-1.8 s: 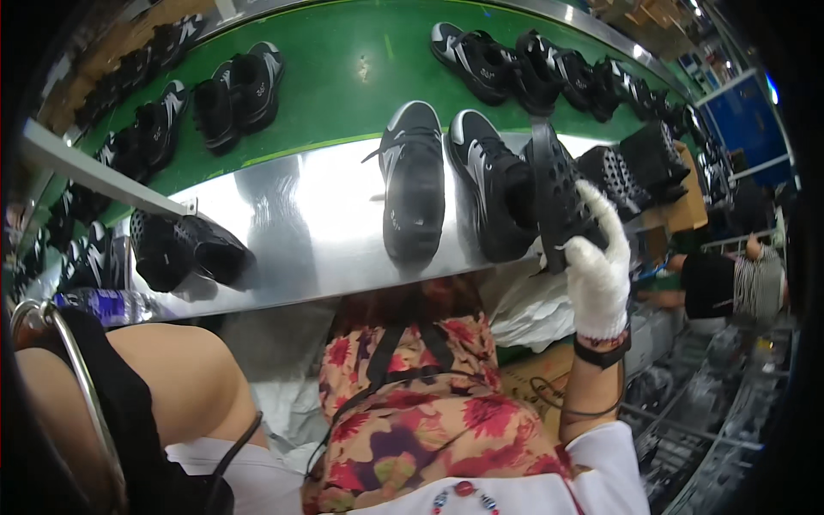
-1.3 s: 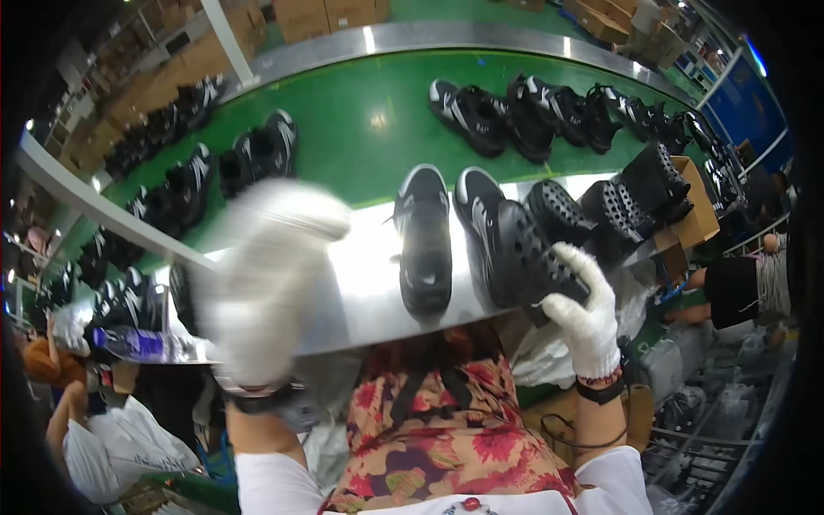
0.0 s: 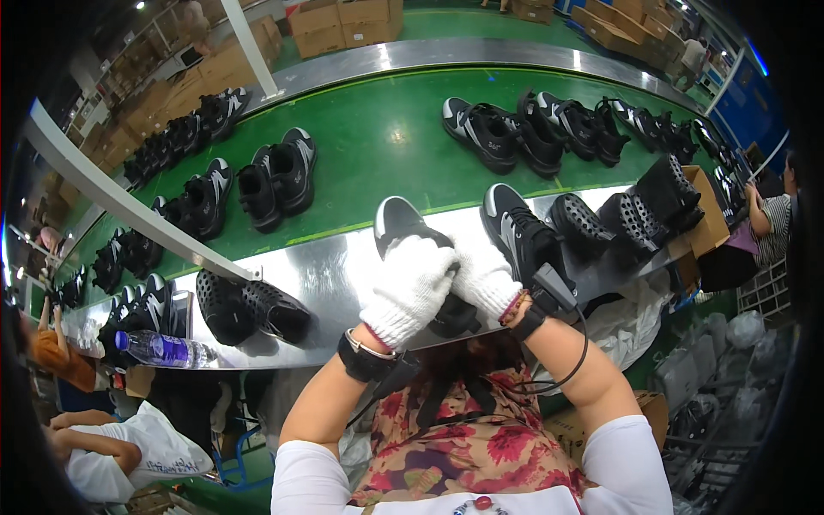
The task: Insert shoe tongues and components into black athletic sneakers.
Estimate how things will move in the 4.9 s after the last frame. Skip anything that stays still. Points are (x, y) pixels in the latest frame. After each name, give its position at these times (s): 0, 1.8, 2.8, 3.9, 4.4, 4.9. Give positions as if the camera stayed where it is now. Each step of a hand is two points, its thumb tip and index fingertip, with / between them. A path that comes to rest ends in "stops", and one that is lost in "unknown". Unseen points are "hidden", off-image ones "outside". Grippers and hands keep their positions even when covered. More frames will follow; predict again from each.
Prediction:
black and gray sneaker: (422, 260) (450, 225) (357, 162) stops
black and gray sneaker: (525, 241) (499, 214) (392, 152) stops
black and gray sneaker: (479, 134) (479, 134) (446, 134) (474, 240) (492, 236) (474, 232)
black and gray sneaker: (538, 133) (538, 133) (482, 124) (524, 252) (524, 252) (523, 245)
black perforated shoe insert: hidden hidden hidden (579, 222) (575, 246) (555, 278)
left hand: (449, 272)/(453, 260) (444, 270)/(421, 234) (387, 317)/(375, 292) (483, 302)/(482, 279) (524, 278)/(486, 206) (517, 221)/(505, 210)
right hand: (435, 272)/(437, 236) (482, 304)/(478, 265) (484, 164)/(480, 132) (606, 248)/(600, 233) (593, 292)/(598, 273) (551, 296)/(564, 265)

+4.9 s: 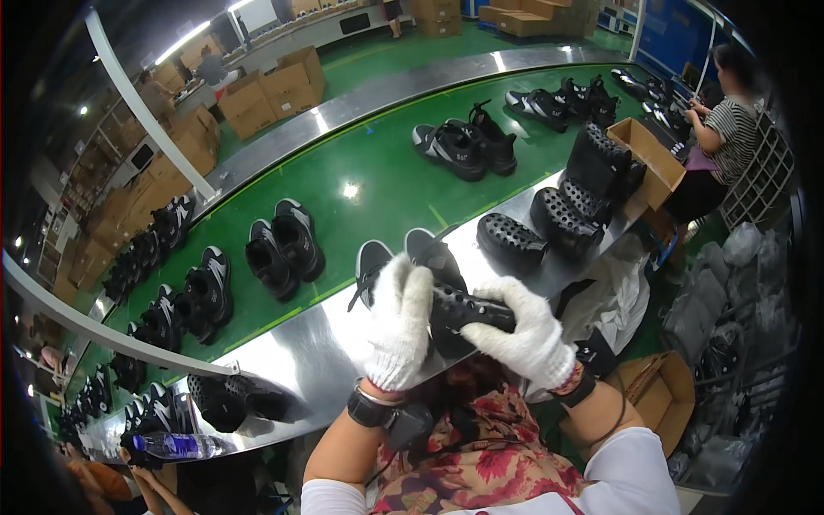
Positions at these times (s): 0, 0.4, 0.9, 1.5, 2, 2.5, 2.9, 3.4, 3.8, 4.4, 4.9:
black and gray sneaker: (439, 286) (438, 296) (446, 291) (445, 293) (448, 302) (439, 303) (439, 304) (439, 306) (435, 308) (436, 301) (440, 277)
stack of black perforated inserts: (268, 399) (268, 399) (268, 399) (268, 399) (268, 399) (268, 399) (268, 399) (268, 399) (268, 399) (268, 399) (251, 393)
left hand: (416, 271)/(408, 261) (426, 266)/(425, 244) (428, 270)/(426, 255) (409, 259)/(410, 263) (437, 313)/(445, 297) (405, 312)/(415, 295) (409, 310)/(412, 292) (418, 305)/(441, 284) (404, 310)/(429, 287) (428, 313)/(423, 288) (278, 387)/(243, 376)
right hand: (467, 331)/(476, 296) (440, 303)/(446, 273) (447, 297)/(458, 263) (443, 312)/(437, 308) (487, 261)/(479, 257) (463, 306)/(459, 303) (460, 307)/(454, 300) (450, 312)/(449, 308) (456, 300)/(457, 296) (448, 316)/(444, 283) (380, 339)/(367, 325)

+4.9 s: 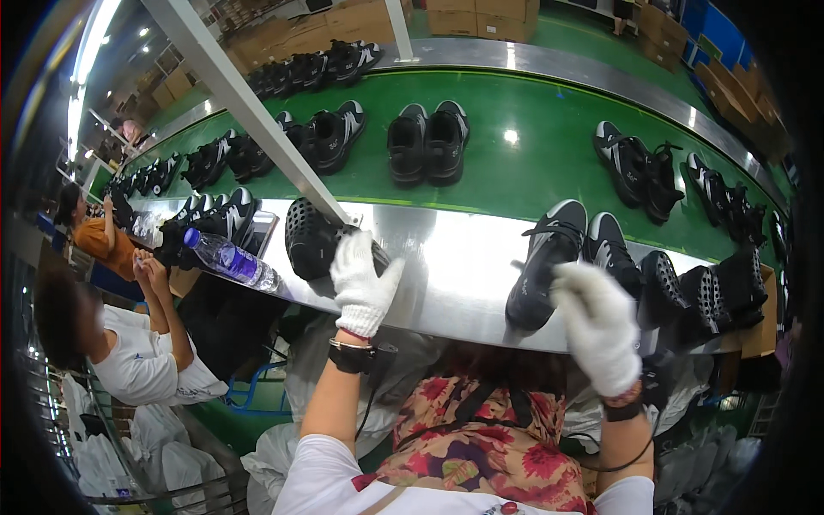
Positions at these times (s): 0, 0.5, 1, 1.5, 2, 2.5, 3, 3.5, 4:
stack of black perforated inserts: (366, 252) (390, 252) stops
black perforated shoe insert: (363, 245) (389, 245) (408, 278) (613, 294) (609, 338) (559, 286) hidden hidden hidden
left hand: (398, 263)/(373, 232) (414, 284)/(381, 242) (387, 264)/(390, 242) (532, 271)/(538, 245) (551, 277)/(560, 255) (542, 264)/(552, 255) (549, 284)/(563, 273) (544, 279)/(558, 266) (548, 291)/(562, 265)
right hand: (567, 291)/(567, 271) (407, 281)/(401, 255) (441, 339)/(442, 290) (614, 329)/(626, 289) (620, 359)/(624, 324) (540, 302)/(565, 257) (543, 273)/(560, 248) (564, 266)/(558, 254) (574, 262)/(567, 252)

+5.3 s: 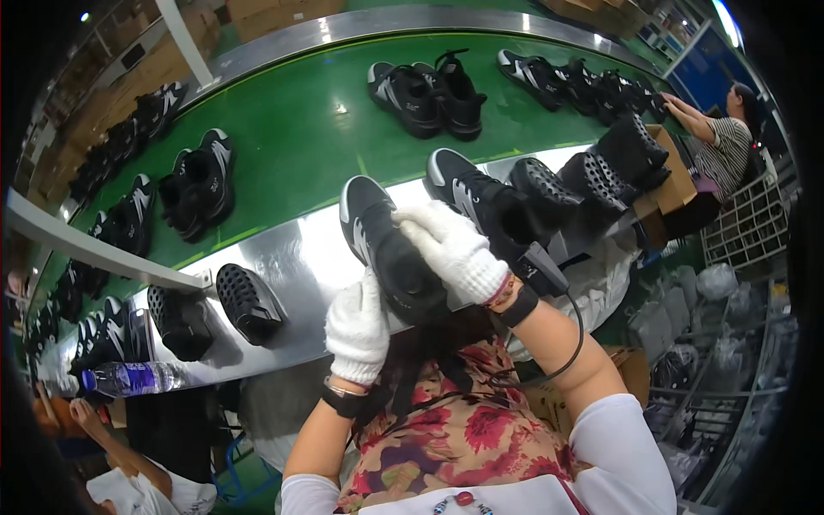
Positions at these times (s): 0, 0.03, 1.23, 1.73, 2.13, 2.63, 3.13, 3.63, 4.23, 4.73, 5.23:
left hand: (371, 297)/(367, 269) (369, 296)/(366, 268) (501, 377)/(497, 361) (511, 411)/(506, 392) (516, 418)/(512, 397) (518, 416)/(525, 385) (510, 428)/(504, 406) (505, 422)/(506, 393) outside outside (551, 453)/(543, 439)
right hand: (410, 226)/(400, 215) (409, 226)/(401, 215) (396, 356)/(381, 330) (389, 434)/(391, 431) (392, 412)/(400, 412) (415, 453)/(421, 439) (397, 413)/(411, 419) (402, 410)/(418, 418) (388, 409)/(408, 423) (386, 413)/(409, 428) (401, 415)/(399, 408)

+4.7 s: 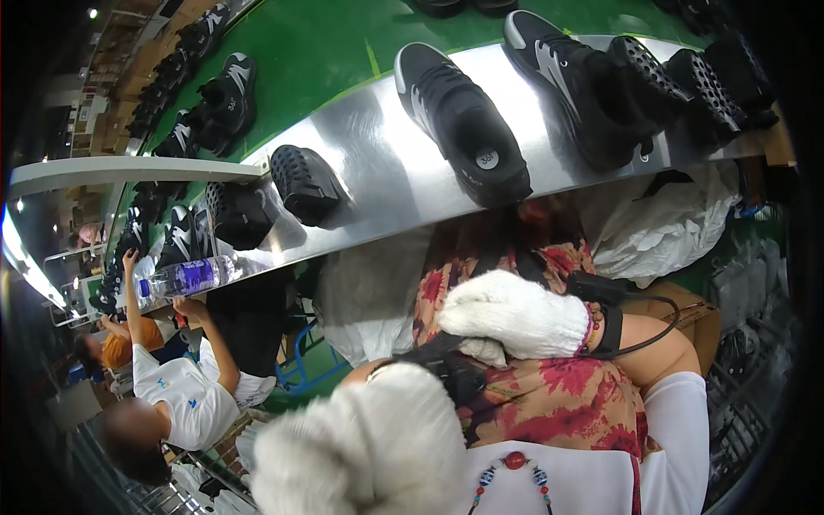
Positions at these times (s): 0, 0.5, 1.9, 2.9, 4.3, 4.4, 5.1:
left hand: outside (615, 420)/(612, 399) (620, 386)/(640, 350) (613, 400)/(621, 367) (638, 377)/(652, 364) (638, 376)/(649, 369) (628, 391)/(647, 366)
right hand: (441, 322)/(466, 345) (457, 327)/(458, 317) (469, 341)/(447, 330) (464, 401)/(465, 379) (494, 350)/(458, 338) (497, 352)/(464, 338) (488, 385)/(446, 367)

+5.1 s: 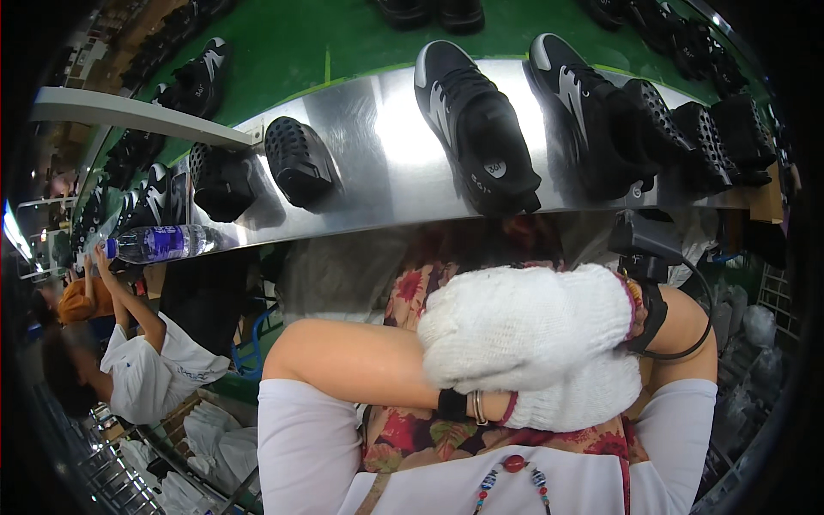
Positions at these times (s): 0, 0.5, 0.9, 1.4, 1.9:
left hand: (601, 404)/(620, 382) (589, 406)/(604, 384) (604, 419)/(612, 393) (606, 409)/(604, 395) (607, 420)/(617, 396)
right hand: (476, 388)/(436, 367) (479, 324)/(463, 299) (459, 351)/(461, 336) (464, 358)/(458, 328) (465, 340)/(452, 323)

